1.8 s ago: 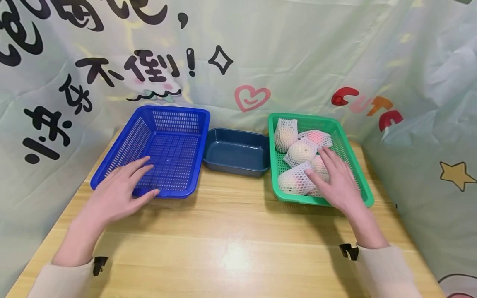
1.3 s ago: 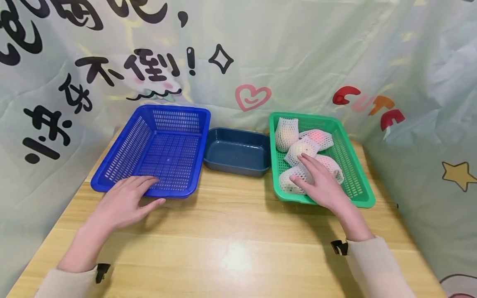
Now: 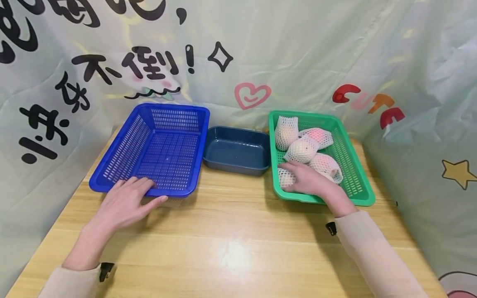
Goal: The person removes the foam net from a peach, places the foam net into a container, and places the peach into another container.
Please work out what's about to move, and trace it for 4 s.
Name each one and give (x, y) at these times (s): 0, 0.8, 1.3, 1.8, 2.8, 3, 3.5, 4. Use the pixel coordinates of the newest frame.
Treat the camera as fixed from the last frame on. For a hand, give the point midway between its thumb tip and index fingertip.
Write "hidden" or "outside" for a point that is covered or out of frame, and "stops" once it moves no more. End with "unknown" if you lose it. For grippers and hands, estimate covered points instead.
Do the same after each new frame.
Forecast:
pale yellow peach: (288, 178) (289, 177) (293, 172) (298, 164) (254, 172) (241, 181) (229, 194) (229, 194)
white foam net: (287, 177) (288, 177) (290, 172) (294, 164) (249, 174) (237, 183) (226, 196) (226, 195)
right hand: (284, 177) (286, 177) (290, 171) (293, 162) (247, 173) (235, 181) (224, 194) (224, 194)

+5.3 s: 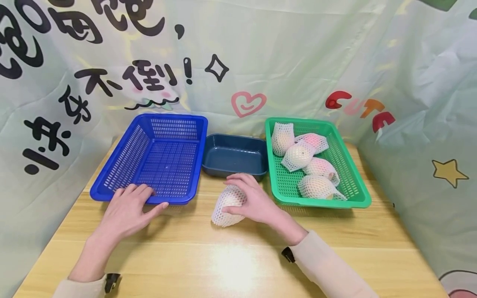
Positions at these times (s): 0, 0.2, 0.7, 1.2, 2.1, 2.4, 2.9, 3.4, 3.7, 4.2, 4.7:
pale yellow peach: (232, 204) (234, 206) (250, 216) stops
white foam net: (229, 206) (231, 206) (249, 217) (249, 217) (249, 217) (249, 217) (249, 217) (249, 217) (249, 217) (249, 217) (254, 218)
left hand: (162, 202) (162, 202) (162, 202) (162, 202) (162, 201) (161, 201) (173, 190) (213, 185) (239, 191) (258, 207) (261, 220)
right hand: (228, 197) (233, 190) (268, 173) (300, 178) (300, 199) (300, 203) stops

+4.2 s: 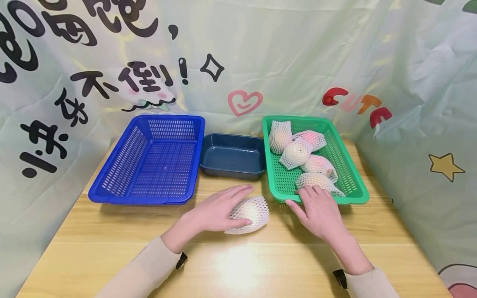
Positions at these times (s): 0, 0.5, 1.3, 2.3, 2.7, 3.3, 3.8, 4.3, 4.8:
pale yellow peach: (248, 214) (250, 215) (250, 214) (240, 175) (237, 172) (236, 173) (238, 174) (244, 174) (250, 165)
white foam net: (248, 214) (252, 216) (252, 215) (243, 174) (241, 171) (239, 170) (241, 170) (245, 171) (248, 165)
left hand: (256, 205) (259, 219) (256, 217) (249, 176) (247, 172) (246, 173) (248, 175) (251, 177) (251, 170)
right hand: (298, 201) (298, 202) (297, 201) (299, 186) (296, 170) (261, 159) (249, 165) (248, 170) (257, 163)

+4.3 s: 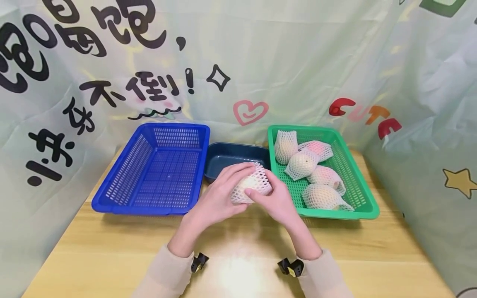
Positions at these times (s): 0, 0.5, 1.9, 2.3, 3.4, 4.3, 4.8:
pale yellow peach: (250, 185) (256, 176) (259, 171) (253, 174) (246, 180) (242, 178) (239, 177)
white foam net: (250, 182) (253, 176) (256, 174) (252, 177) (245, 180) (248, 176) (254, 176)
left hand: (256, 188) (256, 181) (243, 175) (249, 180) (246, 182) stops
right hand: (254, 180) (262, 173) (271, 169) (266, 171) (258, 174) (266, 170) (268, 170)

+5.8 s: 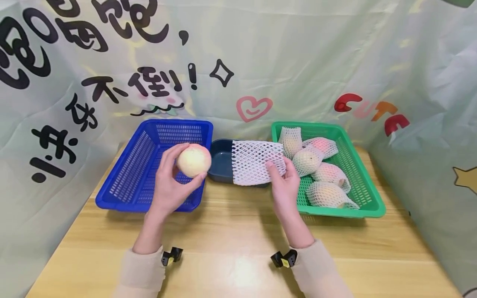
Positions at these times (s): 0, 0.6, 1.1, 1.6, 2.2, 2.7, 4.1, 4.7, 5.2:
pale yellow peach: (194, 161) (173, 171) (175, 180) (176, 187) (177, 190) (178, 191) (183, 192) stops
white foam net: (257, 162) (243, 156) (240, 160) (243, 162) (238, 164) (234, 166) (241, 167) stops
left hand: (200, 162) (178, 170) (178, 181) (178, 188) (179, 191) (180, 192) (177, 168) (173, 182) (179, 202)
right hand: (274, 159) (262, 154) (254, 155) (257, 157) (257, 160) (243, 162) (265, 149) (315, 159) (335, 185)

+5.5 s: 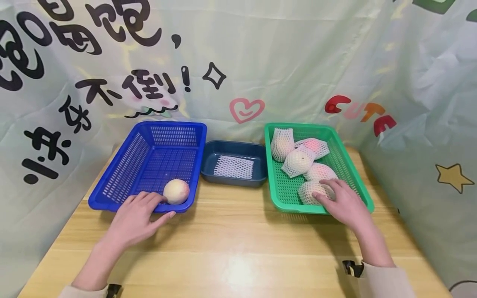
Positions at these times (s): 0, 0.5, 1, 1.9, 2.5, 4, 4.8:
peach in white foam net: (317, 193) (314, 193) (313, 194) (314, 188) (304, 172) (244, 169) (238, 172)
left hand: (172, 209) (171, 211) (170, 212) (171, 212) (171, 212) (201, 165) (237, 167)
right hand: (321, 188) (313, 191) (310, 193) (315, 182) (307, 167) (247, 170) (239, 176)

